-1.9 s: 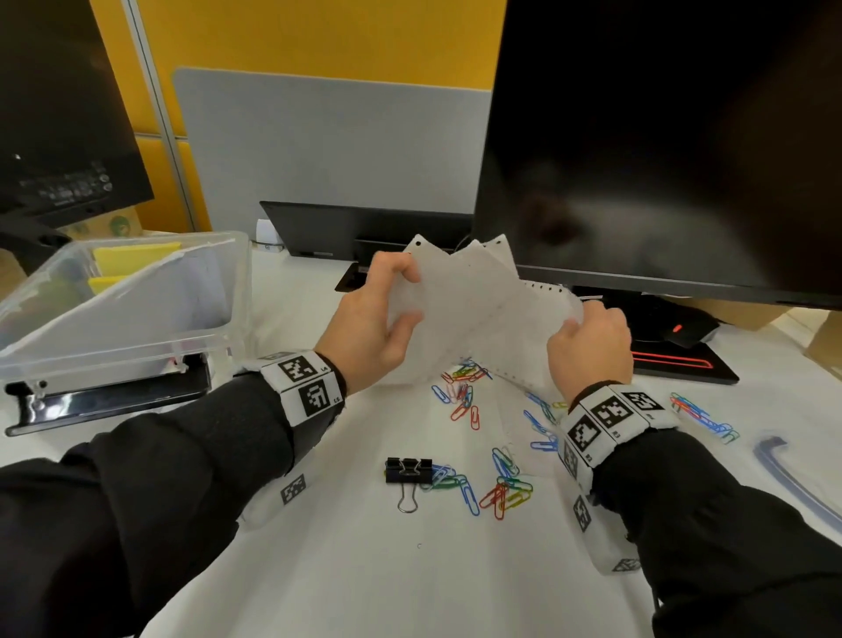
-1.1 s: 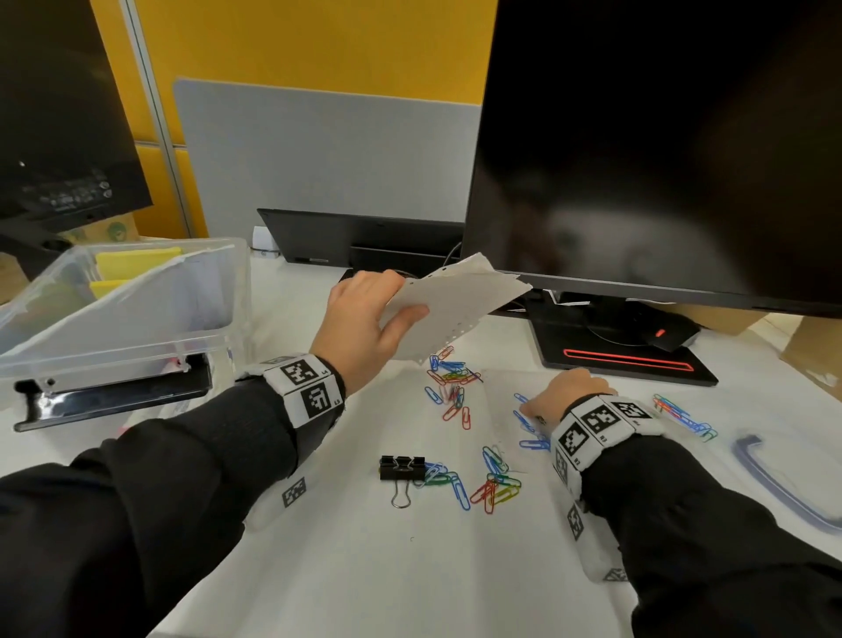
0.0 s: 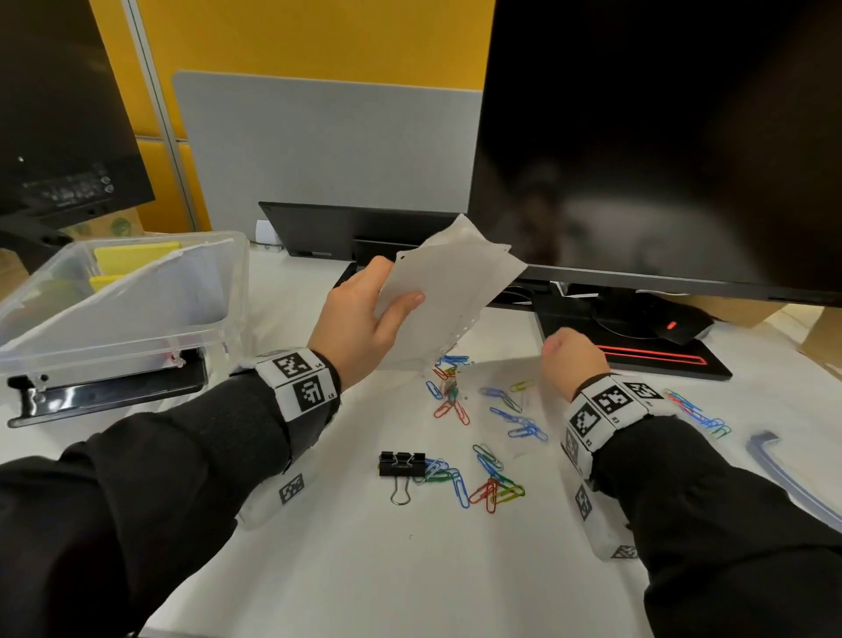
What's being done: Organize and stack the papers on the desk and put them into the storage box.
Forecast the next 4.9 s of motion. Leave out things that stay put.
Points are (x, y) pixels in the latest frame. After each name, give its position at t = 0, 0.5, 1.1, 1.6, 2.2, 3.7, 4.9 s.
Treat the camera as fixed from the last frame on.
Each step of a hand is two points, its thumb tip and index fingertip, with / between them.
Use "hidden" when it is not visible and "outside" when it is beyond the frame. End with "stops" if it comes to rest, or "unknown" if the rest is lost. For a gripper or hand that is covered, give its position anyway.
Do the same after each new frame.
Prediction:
stack of white perforated papers: (445, 289) (428, 263) (450, 305) (444, 317) (449, 320) (441, 335) hidden
single white perforated sheet: (507, 388) (549, 285) (511, 257) (455, 238) hidden hidden hidden
left hand: (419, 287)/(404, 264) (388, 263)/(369, 241) (407, 289)/(392, 253) (404, 318)/(397, 274) (411, 313)/(400, 270) (417, 320)/(398, 286) unknown
right hand: (553, 354)/(551, 352) (596, 309)/(609, 303) (538, 276)/(510, 287) (469, 337)/(486, 284) (491, 323)/(502, 292) (469, 347)/(483, 316) unknown

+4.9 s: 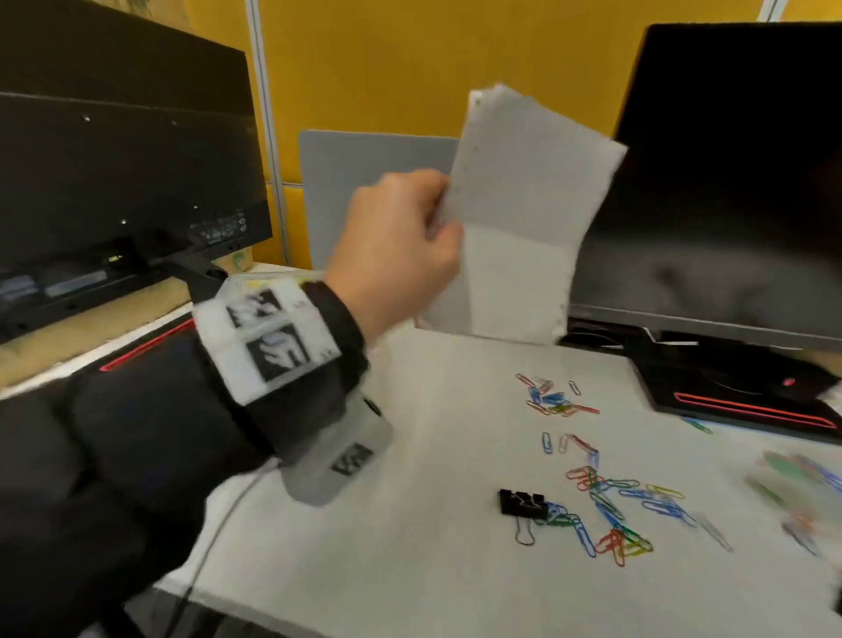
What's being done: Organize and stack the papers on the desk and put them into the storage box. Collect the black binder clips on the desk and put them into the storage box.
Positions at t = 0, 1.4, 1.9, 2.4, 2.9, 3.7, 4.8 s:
black binder clip: (524, 504) (524, 504) (524, 504) (524, 504) (524, 504) hidden (618, 443)

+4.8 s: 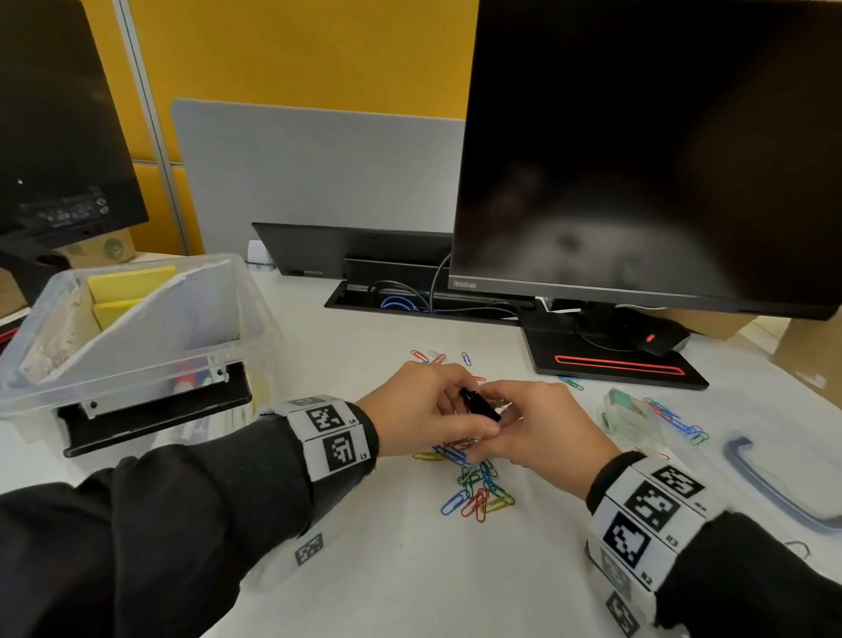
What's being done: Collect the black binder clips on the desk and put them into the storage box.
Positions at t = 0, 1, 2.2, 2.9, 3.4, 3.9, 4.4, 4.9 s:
black binder clip: (479, 404) (479, 401) (501, 403) (499, 405) (475, 389) (478, 385) (463, 353) (458, 363)
black binder clip: (795, 550) (795, 550) hidden hidden (544, 486) (502, 394) (486, 376) (484, 391)
left hand: (496, 423)/(491, 390) (481, 407)/(498, 377) (486, 394)/(488, 392) (487, 394)/(487, 392) (442, 414)/(476, 415) (514, 431)/(503, 399) (475, 384)/(469, 366) (475, 397)/(465, 382)
right hand: (461, 450)/(454, 396) (481, 416)/(466, 383) (596, 432)/(622, 410) (591, 487)/(572, 479) (535, 449)/(527, 445) (517, 363)/(491, 352) (526, 355)/(495, 359) (478, 401)/(473, 367)

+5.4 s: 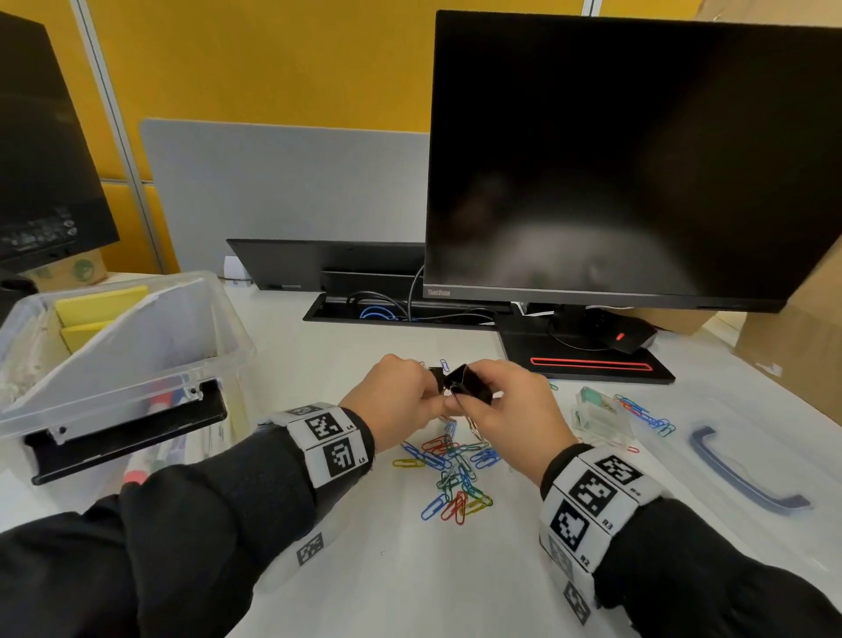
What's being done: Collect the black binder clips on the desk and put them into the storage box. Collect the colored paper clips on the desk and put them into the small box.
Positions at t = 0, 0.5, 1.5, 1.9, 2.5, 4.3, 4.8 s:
black binder clip: (438, 379) (460, 361) (474, 390) (478, 383) hidden hidden hidden
black binder clip: (470, 384) (497, 377) (479, 405) (481, 398) hidden hidden hidden
left hand: (462, 396)/(435, 403) (492, 407)/(473, 386) (464, 379)/(448, 414) (468, 371)/(446, 353) unknown
right hand: (449, 390)/(448, 376) (482, 375)/(487, 379) (471, 343)/(463, 371) (478, 347)/(468, 354) unknown

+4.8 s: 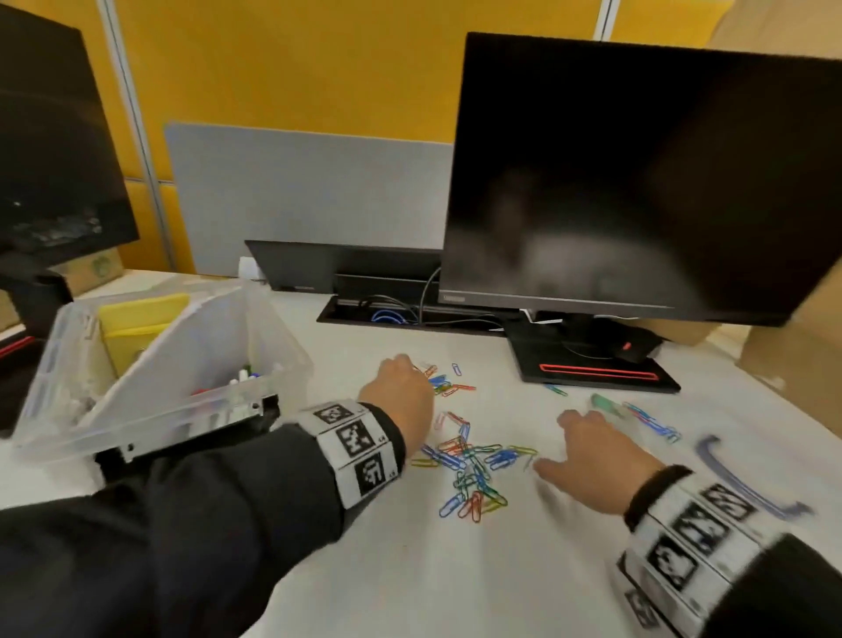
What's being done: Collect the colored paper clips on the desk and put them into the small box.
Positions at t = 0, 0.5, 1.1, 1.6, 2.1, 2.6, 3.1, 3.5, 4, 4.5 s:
small clear plastic box: (612, 412) (596, 403) (550, 404) (524, 403) (517, 377) (510, 374) (496, 374) (493, 379) (490, 383) (490, 391)
clear lid with gray-blue handle: (747, 479) (747, 479) (747, 479) (747, 479) (755, 478) (740, 471) (735, 410) (699, 413) (758, 380) (745, 459)

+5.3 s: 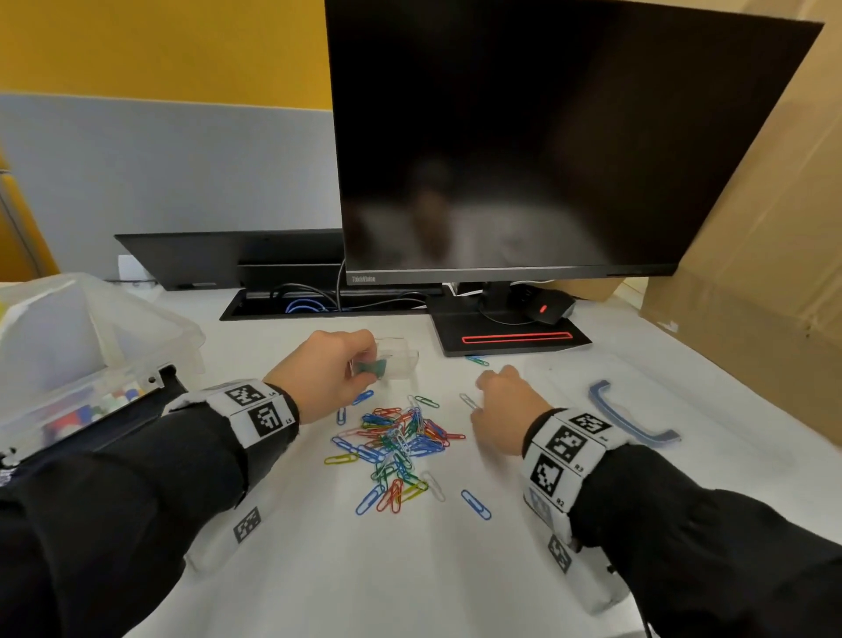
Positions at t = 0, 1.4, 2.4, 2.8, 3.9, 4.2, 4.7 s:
small clear plastic box: (388, 359) (392, 349) (415, 347) (418, 394) (418, 378) (482, 351) (507, 334)
left hand: (376, 371)/(374, 359) (382, 356)/(378, 342) (403, 347)/(405, 354) (396, 396)/(411, 393) (338, 385)/(350, 378) (400, 420)/(392, 397) (450, 414)/(459, 397)
right hand: (476, 406)/(477, 382) (479, 360)/(463, 356) (402, 412)/(433, 337) (424, 387)/(439, 350) (452, 350)/(449, 341) (511, 345)/(501, 324) (523, 349)/(528, 316)

